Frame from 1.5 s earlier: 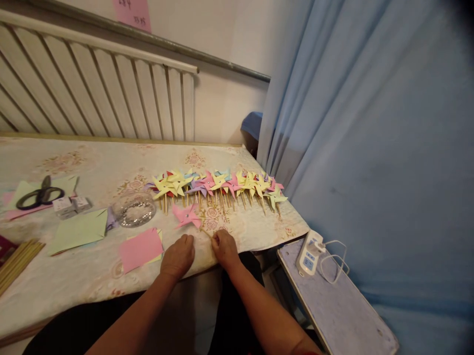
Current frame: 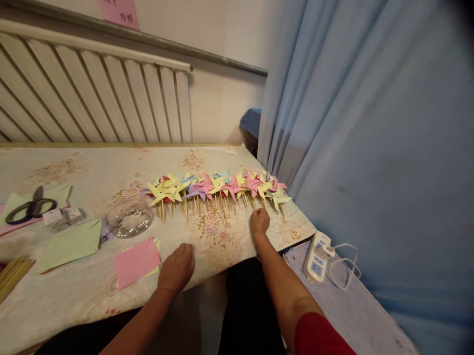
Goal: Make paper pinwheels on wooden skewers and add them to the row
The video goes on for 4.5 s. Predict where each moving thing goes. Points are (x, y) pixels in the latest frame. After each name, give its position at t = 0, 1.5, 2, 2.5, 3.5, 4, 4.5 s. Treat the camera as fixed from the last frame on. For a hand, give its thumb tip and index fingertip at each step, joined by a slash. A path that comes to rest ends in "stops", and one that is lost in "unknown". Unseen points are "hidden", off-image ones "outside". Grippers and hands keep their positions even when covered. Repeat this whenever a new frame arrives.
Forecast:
right hand: (258, 212)/(255, 212) (259, 213)/(257, 211) (260, 225)/(256, 224) (260, 222)/(257, 221) (259, 215)/(257, 216) stops

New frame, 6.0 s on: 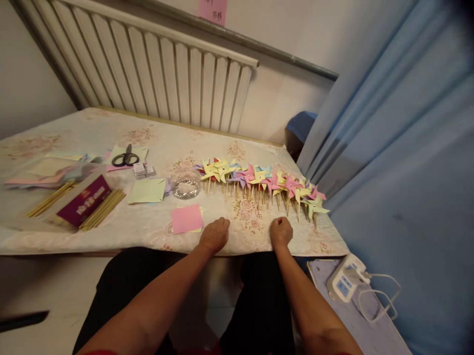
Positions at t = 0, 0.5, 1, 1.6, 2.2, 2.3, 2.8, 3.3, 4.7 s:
left hand: (224, 228)/(226, 228) (225, 230)/(227, 229) (219, 227)/(224, 227) (197, 219)/(196, 206) (198, 219)/(196, 206) (198, 219)/(196, 206) (196, 219)/(192, 205) (187, 223)/(185, 209) (188, 223)/(186, 210)
right hand: (279, 220)/(276, 222) (248, 220)/(247, 223) (238, 219)/(239, 220) (238, 219)/(239, 220) (208, 229)/(198, 218) (207, 231)/(196, 220) (208, 235)/(197, 226) (212, 237)/(200, 229) (195, 221)/(197, 209)

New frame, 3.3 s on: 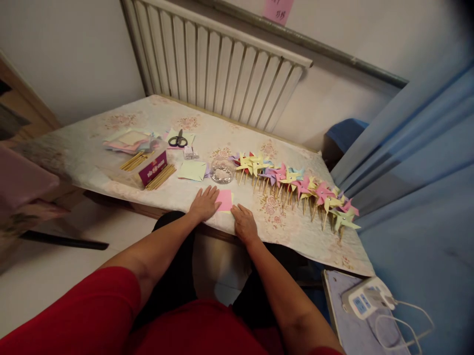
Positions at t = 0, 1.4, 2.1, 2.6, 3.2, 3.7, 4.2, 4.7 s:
right hand: (238, 219)/(230, 210) (227, 202)/(229, 193) (224, 204)/(222, 195) (224, 205)/(225, 194) (224, 205)/(224, 194) (224, 205)/(226, 194) (225, 205)/(225, 194) (230, 207)/(232, 197)

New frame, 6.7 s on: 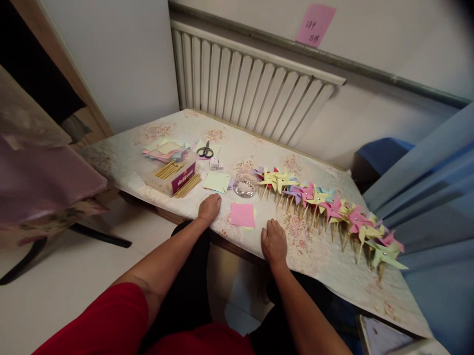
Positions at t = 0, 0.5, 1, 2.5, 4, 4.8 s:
pink paper square with diagonal cuts: (242, 215) (242, 215) (242, 215) (243, 215) (272, 206) (273, 210)
left hand: (219, 199)/(220, 202) (224, 202)/(224, 205) (229, 204)/(230, 202) (234, 205)/(232, 206) (267, 198)/(262, 199) (268, 201)/(265, 201)
right hand: (266, 230)/(267, 222) (266, 229)/(268, 222) (267, 229)/(268, 221) (267, 229)/(268, 221) (267, 228)/(267, 221) (285, 214)/(283, 215)

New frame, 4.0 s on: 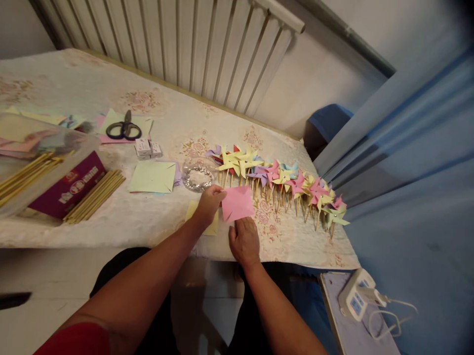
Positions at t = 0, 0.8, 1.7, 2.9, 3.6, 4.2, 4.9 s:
pink paper square with diagonal cuts: (237, 203) (239, 208) (247, 207) (244, 205) stops
left hand: (229, 193)/(223, 194) (231, 196)/(227, 197) (238, 200)/(239, 194) (242, 205)/(238, 210) (238, 203)/(234, 207) stops
right hand: (234, 227)/(233, 218) (253, 209)/(250, 209) (250, 203)/(251, 200) (247, 206)/(247, 202) (244, 208)/(244, 204) stops

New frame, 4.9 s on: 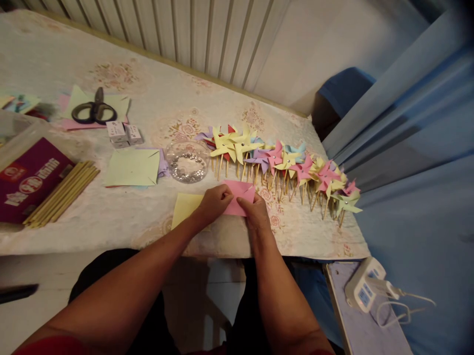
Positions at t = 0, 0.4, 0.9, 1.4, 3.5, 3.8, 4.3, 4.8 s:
pink paper square with diagonal cuts: (238, 198) (239, 198) (239, 195) (236, 196) (231, 189) stops
left hand: (231, 196)/(229, 201) (232, 195)/(229, 192) (239, 198)/(238, 192) (234, 198)/(235, 195) unknown
right hand: (237, 199)/(239, 195) (237, 198)/(240, 193) (238, 196)/(241, 191) (235, 197)/(237, 191) (235, 198)/(233, 203) (235, 197)/(234, 205) (237, 195)/(236, 205) (236, 196)/(236, 201)

